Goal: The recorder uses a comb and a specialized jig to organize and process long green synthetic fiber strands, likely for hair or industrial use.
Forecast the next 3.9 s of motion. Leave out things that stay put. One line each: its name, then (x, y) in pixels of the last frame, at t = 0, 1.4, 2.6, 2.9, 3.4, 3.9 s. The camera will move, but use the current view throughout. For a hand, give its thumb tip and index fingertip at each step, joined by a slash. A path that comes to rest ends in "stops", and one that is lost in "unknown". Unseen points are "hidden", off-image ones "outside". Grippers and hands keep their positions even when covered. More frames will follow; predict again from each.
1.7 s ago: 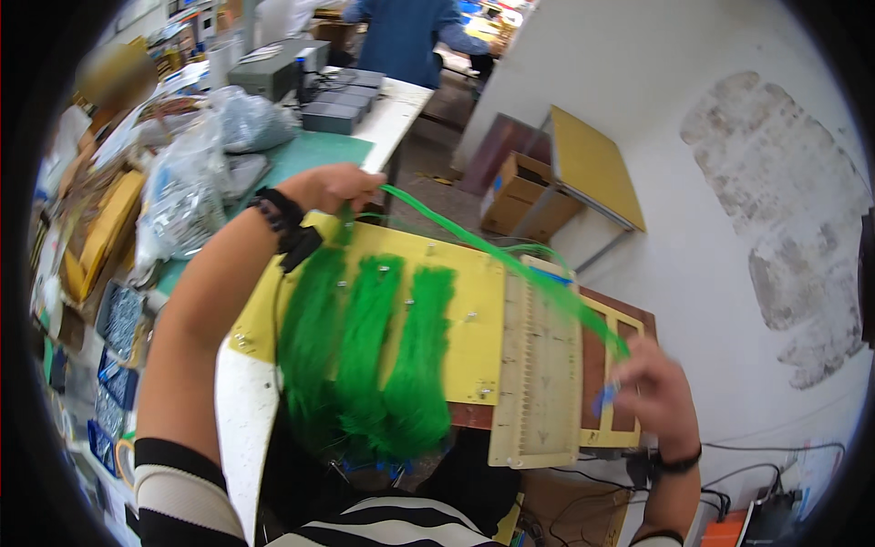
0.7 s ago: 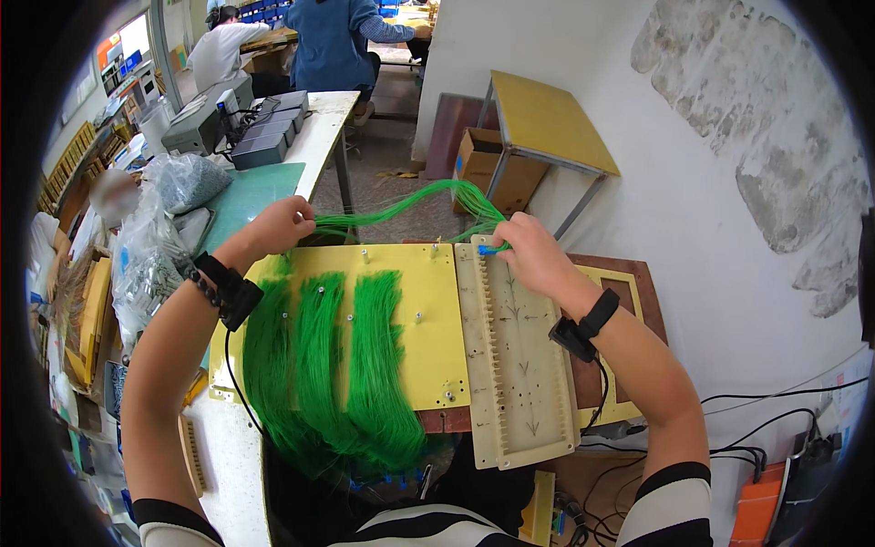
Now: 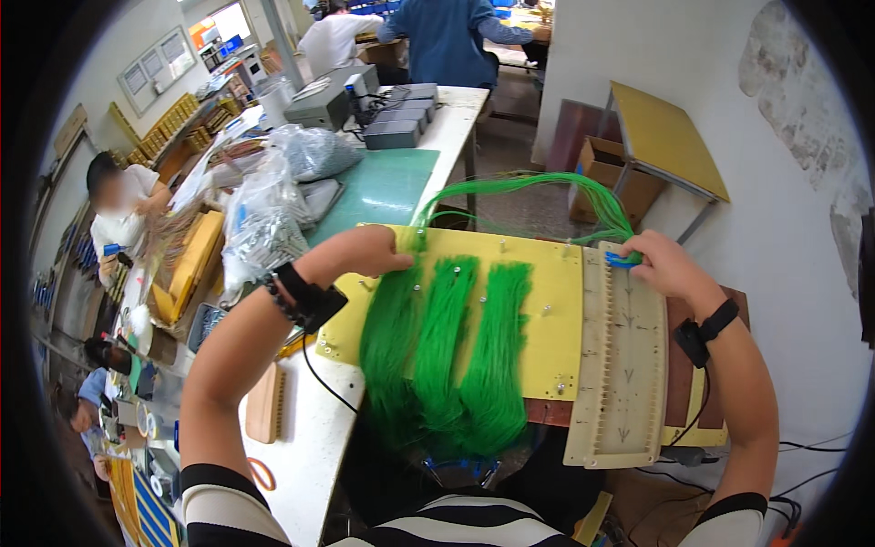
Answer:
green strand bundle with blue connector: (547, 178) (534, 230) stops
left hand: (411, 259)/(378, 270) (371, 323)/(368, 304) (378, 359)/(372, 354) (368, 358)/(360, 352) (392, 383)/(385, 381) (389, 407)/(379, 404)
right hand: (635, 271)/(624, 252) (480, 537)/(450, 500) (380, 408)/(394, 383) (417, 421)/(415, 422) (422, 433)/(424, 433) (431, 433)/(430, 431)

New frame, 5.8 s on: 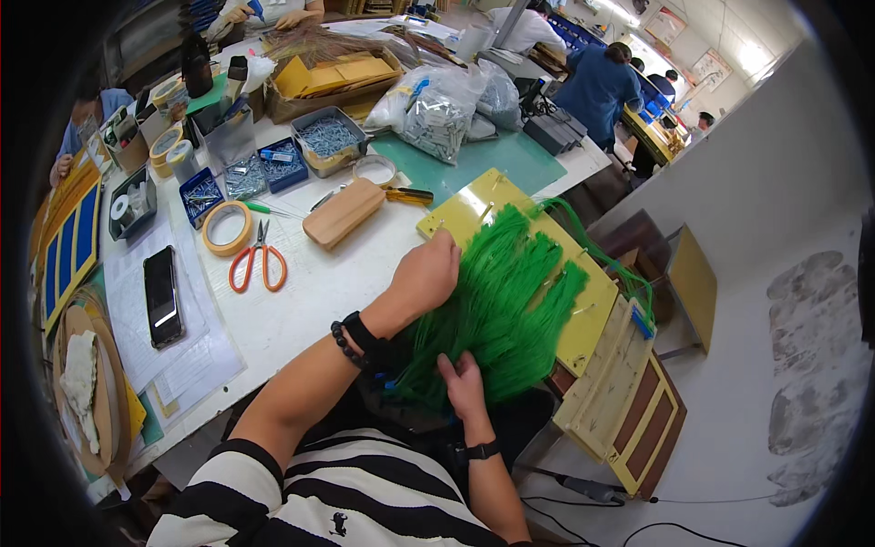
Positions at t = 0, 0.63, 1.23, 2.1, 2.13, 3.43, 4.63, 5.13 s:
green strand bundle with blue connector: hidden hidden hidden (434, 378) (434, 379) (407, 351) (405, 355) (417, 356)
left hand: (458, 254)/(445, 254) (407, 336)/(402, 330) (463, 383)/(466, 352) (375, 344)/(376, 326) (375, 346)/(376, 329) (379, 362)/(372, 329) (383, 357)/(385, 328) (391, 352)/(389, 343)
right hand: (440, 357)/(441, 350) (441, 358)/(442, 353) (444, 370)/(439, 364) (449, 370)/(439, 372) (450, 371)/(443, 373) (406, 352)/(407, 342) (405, 368)/(402, 352) (425, 367)/(425, 354)

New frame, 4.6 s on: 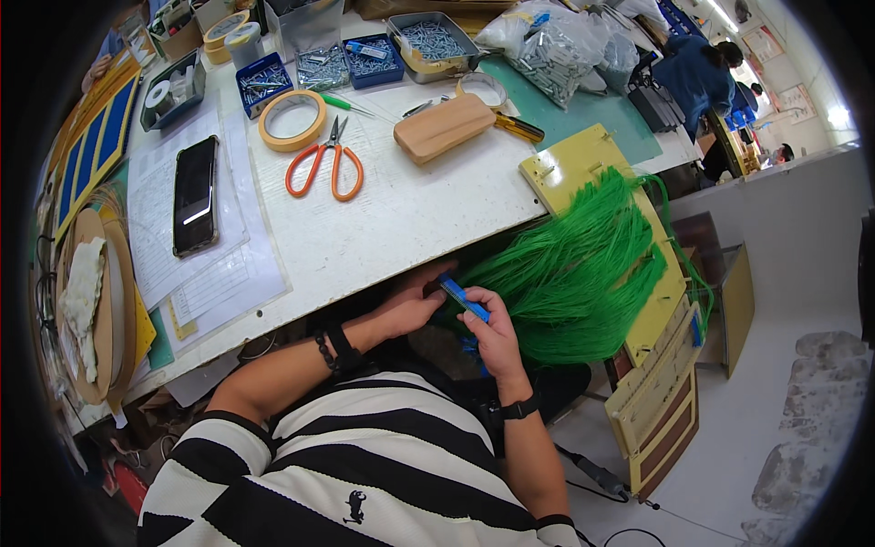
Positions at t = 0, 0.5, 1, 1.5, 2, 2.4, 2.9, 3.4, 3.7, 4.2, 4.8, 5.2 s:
green strand bundle with blue connector: (469, 299) (483, 303) (479, 300) (481, 300) (482, 295) (478, 296) (508, 313) (730, 349) (777, 213) (814, 207) (798, 254) (757, 301)
left hand: (443, 296)/(452, 264) (454, 293)/(453, 283) (452, 293)/(454, 274) (455, 294)/(457, 270) (461, 300)/(457, 280) (449, 291)/(454, 278) (481, 321)/(498, 292) (717, 421)/(714, 377) unknown
right hand: (468, 314)/(468, 296) (489, 318)/(492, 304) (487, 312)/(488, 298) (486, 315)/(489, 307) (490, 309)/(492, 300) (487, 313)/(489, 302) (520, 337)/(527, 325) (754, 391)/(774, 334) unknown

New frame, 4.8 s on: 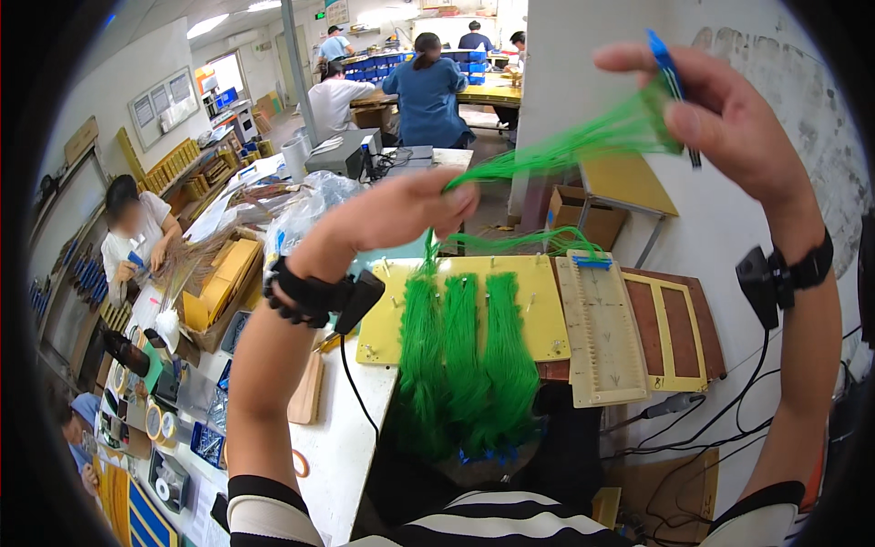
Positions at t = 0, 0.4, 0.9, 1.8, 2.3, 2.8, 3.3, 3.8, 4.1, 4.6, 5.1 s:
green strand bundle with blue connector: (526, 160) (543, 242) (518, 296) (513, 212) (509, 208) (503, 204) (514, 210) (514, 214) (500, 210) stops
left hand: (475, 198)/(468, 220) (470, 205)/(460, 227) (445, 237)/(432, 244) (446, 236)/(446, 219) (414, 280)/(389, 285) (414, 288)/(392, 303) (399, 282)/(385, 282) (394, 330)/(386, 312) (391, 341)/(380, 338) (375, 326)/(376, 330) (404, 414)/(397, 404)
right hand: (663, 122)/(612, 74) (686, 341)/(666, 311) (622, 365)/(613, 360) (587, 272)/(586, 261) (589, 269)/(588, 259) (591, 268)/(589, 257) (583, 273)/(581, 263) (602, 266)/(591, 250) (604, 268)/(606, 265) (585, 260)/(599, 256) (568, 317)/(570, 298)

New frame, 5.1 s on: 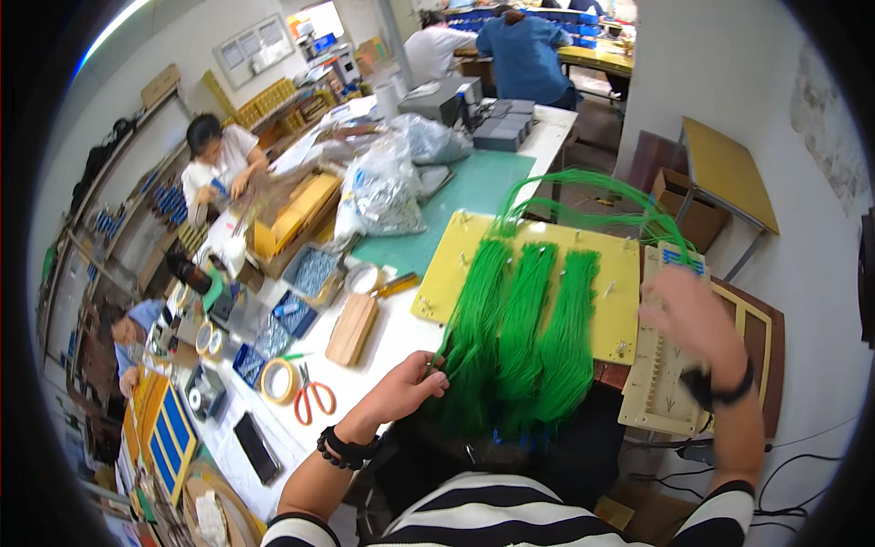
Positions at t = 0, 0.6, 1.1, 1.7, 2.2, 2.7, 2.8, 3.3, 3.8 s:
green strand bundle with blue connector: hidden hidden (485, 432) (495, 454) (558, 426) (724, 86) (532, 253) (635, 252) (603, 309)
left hand: (445, 379)/(443, 366) (497, 436)/(492, 410) (450, 429)/(439, 411) (449, 453)/(440, 429) (521, 474)/(499, 451) unknown
right hand: (645, 324)/(654, 303) (492, 415)/(486, 409) (516, 410)/(511, 426) (525, 411)/(517, 396) (554, 485)/(548, 426) unknown

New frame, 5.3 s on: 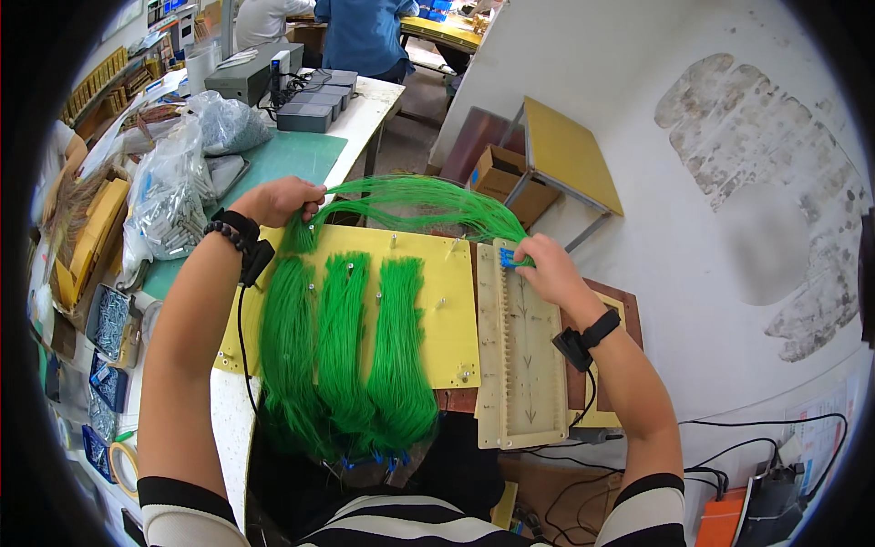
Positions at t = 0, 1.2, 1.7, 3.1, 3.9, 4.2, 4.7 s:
left hand: (324, 191)/(317, 206) (329, 193)/(321, 210) (324, 197)/(320, 210) (280, 414)/(262, 397) (293, 492)/(289, 487) (283, 473)/(258, 461) (266, 436)/(244, 417)
right hand: (520, 272)/(522, 259) (559, 278)/(553, 264) (522, 272)/(534, 255) (503, 275)/(507, 245) (366, 512)/(351, 504) (339, 503)/(323, 491) (361, 475)/(348, 476)

